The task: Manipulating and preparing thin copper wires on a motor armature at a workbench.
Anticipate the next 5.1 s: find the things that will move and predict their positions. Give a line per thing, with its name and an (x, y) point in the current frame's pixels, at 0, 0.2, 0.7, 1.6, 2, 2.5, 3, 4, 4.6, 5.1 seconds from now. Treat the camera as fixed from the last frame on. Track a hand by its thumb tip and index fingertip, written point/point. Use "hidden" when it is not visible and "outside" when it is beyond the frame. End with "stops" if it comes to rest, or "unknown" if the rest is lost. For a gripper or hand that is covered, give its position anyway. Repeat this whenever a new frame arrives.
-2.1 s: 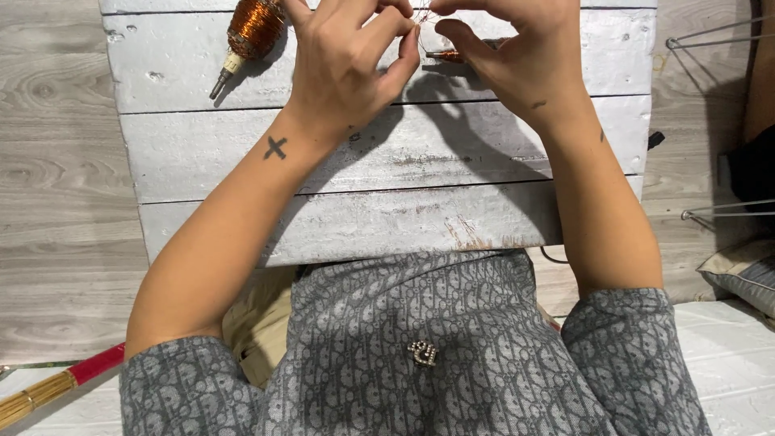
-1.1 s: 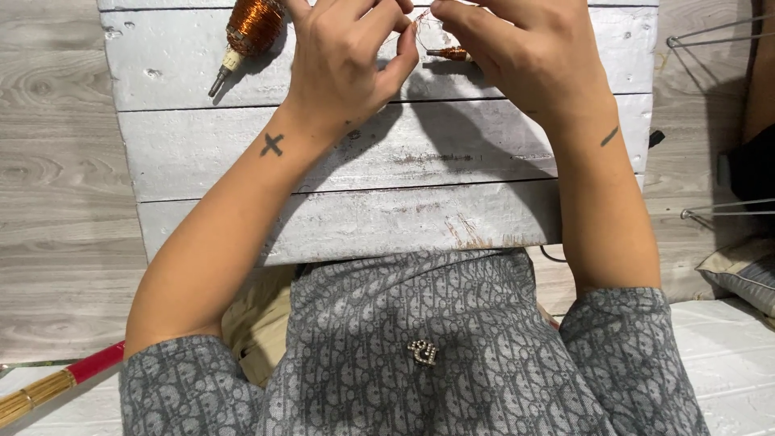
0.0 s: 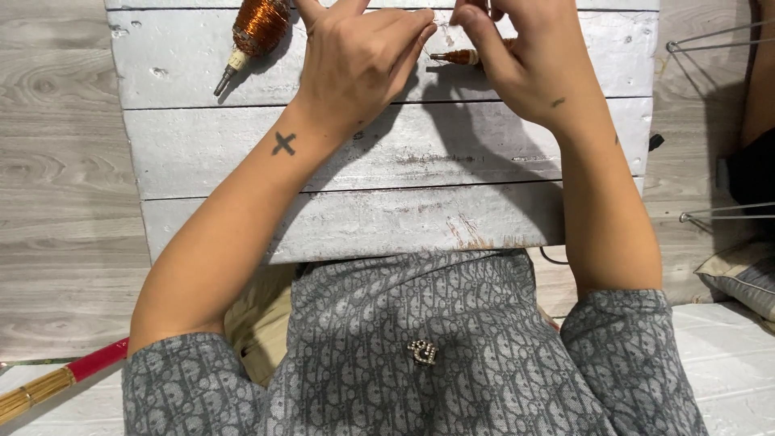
thin copper wire strands: (441, 17) (439, 21) (437, 25) (426, 41) (432, 38) stops
left hand: (431, 23)/(424, 22) (427, 24)/(424, 15) (424, 25)/(407, 39) (415, 29)/(403, 49) (424, 32)/(412, 45) (420, 32)/(412, 47) (415, 32)/(410, 47) (411, 28)/(416, 39) (402, 32)/(406, 52) (408, 31)/(398, 60)
right hand: (468, 4)/(458, 26) (452, 27)/(457, 47) (443, 38)/(433, 12) (437, 26)/(434, 26) (436, 31)/(447, 30) (444, 29)/(459, 34) (461, 30)/(475, 40) (441, 34)/(440, 34) (453, 29)/(450, 39) (464, 38)/(462, 43)

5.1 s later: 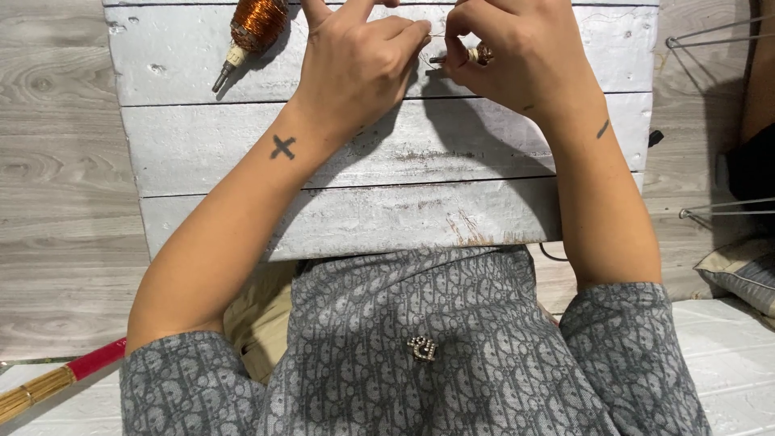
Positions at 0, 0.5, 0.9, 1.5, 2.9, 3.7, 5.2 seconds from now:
thin copper wire strands: (436, 35) (438, 32) (433, 24) (428, 21) (429, 33) (424, 52) (425, 60)
left hand: (408, 25)/(398, 55) (406, 22)/(393, 52) (419, 15)/(404, 36) (416, 28)/(411, 25) (427, 39)/(427, 36) (414, 43)/(406, 67) (415, 48)/(408, 68)
right hand: (465, 32)/(463, 38) (470, 36)/(471, 36) (444, 26)/(451, 19) (448, 14)/(451, 32) (439, 23)/(442, 41) (444, 38)/(442, 43) (444, 56)/(447, 59)

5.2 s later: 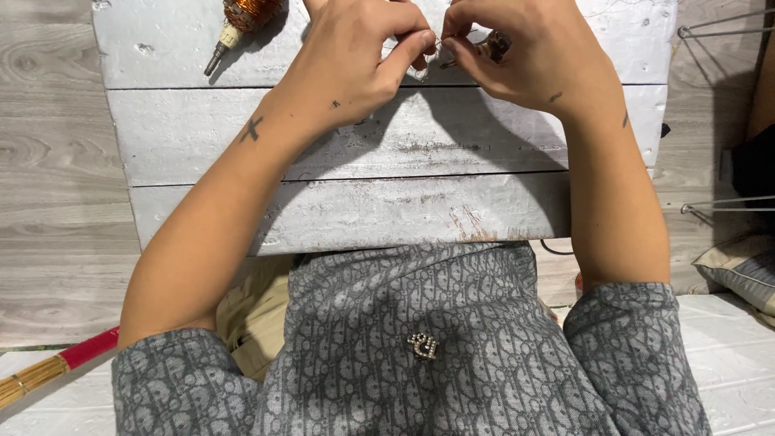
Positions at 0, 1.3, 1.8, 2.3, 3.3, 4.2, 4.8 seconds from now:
left hand: (427, 33)/(418, 54) (428, 33)/(411, 53) (430, 34)/(420, 56) (421, 32)/(422, 56) (426, 34)/(420, 60) (425, 34)/(420, 61) (435, 52)/(429, 59)
right hand: (456, 41)/(459, 45) (457, 43)/(455, 47) (446, 42)/(447, 43) (451, 41)/(449, 43) (459, 44)/(459, 45) (446, 35)/(438, 46) (452, 42)/(453, 48)

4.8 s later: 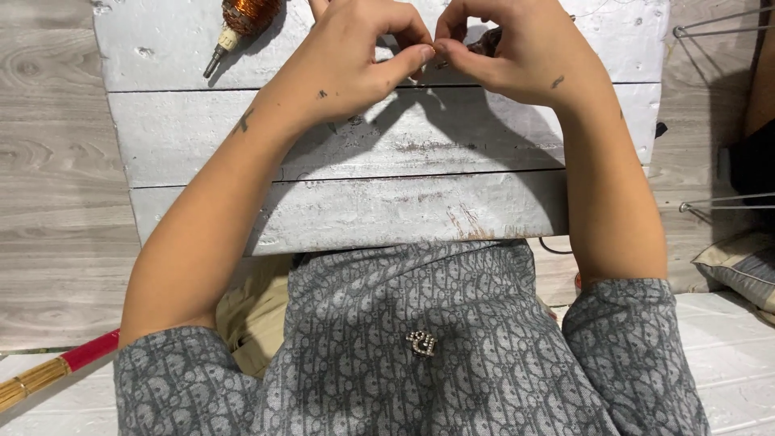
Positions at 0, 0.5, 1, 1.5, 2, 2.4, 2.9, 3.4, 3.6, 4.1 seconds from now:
left hand: (431, 52)/(425, 59) (427, 50)/(421, 62) (426, 51)/(419, 62) (423, 39)/(419, 56) (424, 49)/(414, 65) (424, 47)/(416, 62) (424, 39)/(422, 58) (423, 36)/(416, 55) (421, 32)/(417, 54) unknown
right hand: (448, 43)/(449, 49) (471, 10)/(466, 19) (438, 41)/(444, 46) (455, 43)/(457, 40) (451, 51)/(448, 52) (440, 54)/(441, 59) (453, 40)/(454, 42) (441, 41)/(440, 42) (439, 38)/(439, 40) (451, 20)/(447, 31)

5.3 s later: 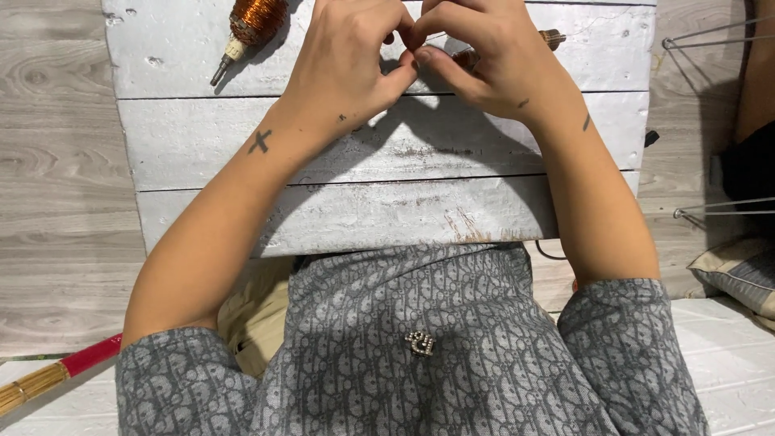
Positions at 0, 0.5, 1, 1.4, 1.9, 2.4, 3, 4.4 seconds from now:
left hand: (415, 51)/(402, 53) (411, 51)/(404, 53) (399, 42)/(400, 42) (407, 46)/(396, 44) (405, 44)/(399, 52) (390, 34)/(394, 45) (401, 45)/(391, 44) (411, 55)/(403, 37)
right hand: (417, 43)/(417, 47) (448, 51)/(426, 44) (438, 50)/(428, 43) (422, 37)/(417, 45) (431, 53)/(425, 48) stops

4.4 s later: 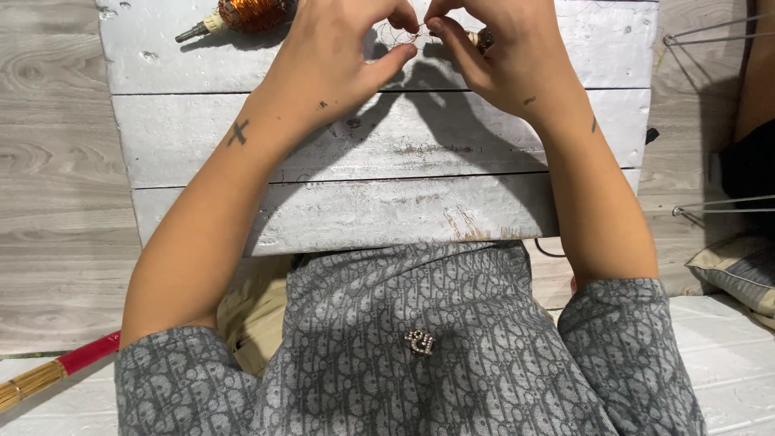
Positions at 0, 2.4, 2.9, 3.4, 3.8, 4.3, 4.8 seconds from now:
thin copper wire strands: (407, 35) (412, 29) (412, 31) (408, 38) (408, 24) stops
left hand: (413, 50)/(405, 31) (396, 4)/(399, 16) (391, 3)/(387, 28) (404, 23)/(371, 47) (399, 21)/(383, 19) (397, 18)/(394, 21) (389, 16)/(386, 25)

